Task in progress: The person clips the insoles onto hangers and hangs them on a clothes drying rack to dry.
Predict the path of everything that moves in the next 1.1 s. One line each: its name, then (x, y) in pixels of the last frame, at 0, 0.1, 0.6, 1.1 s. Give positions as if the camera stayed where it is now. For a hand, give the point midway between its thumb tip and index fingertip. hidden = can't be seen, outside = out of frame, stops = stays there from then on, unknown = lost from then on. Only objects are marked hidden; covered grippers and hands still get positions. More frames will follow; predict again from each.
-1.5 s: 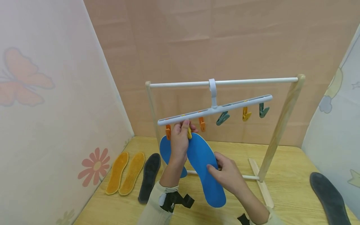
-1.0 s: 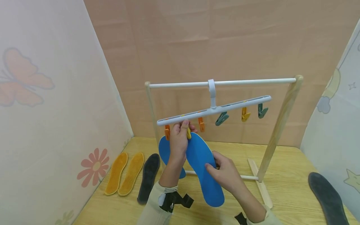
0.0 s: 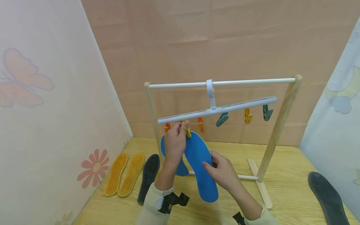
blue insole: (201, 165) (201, 165) (201, 161) (199, 155)

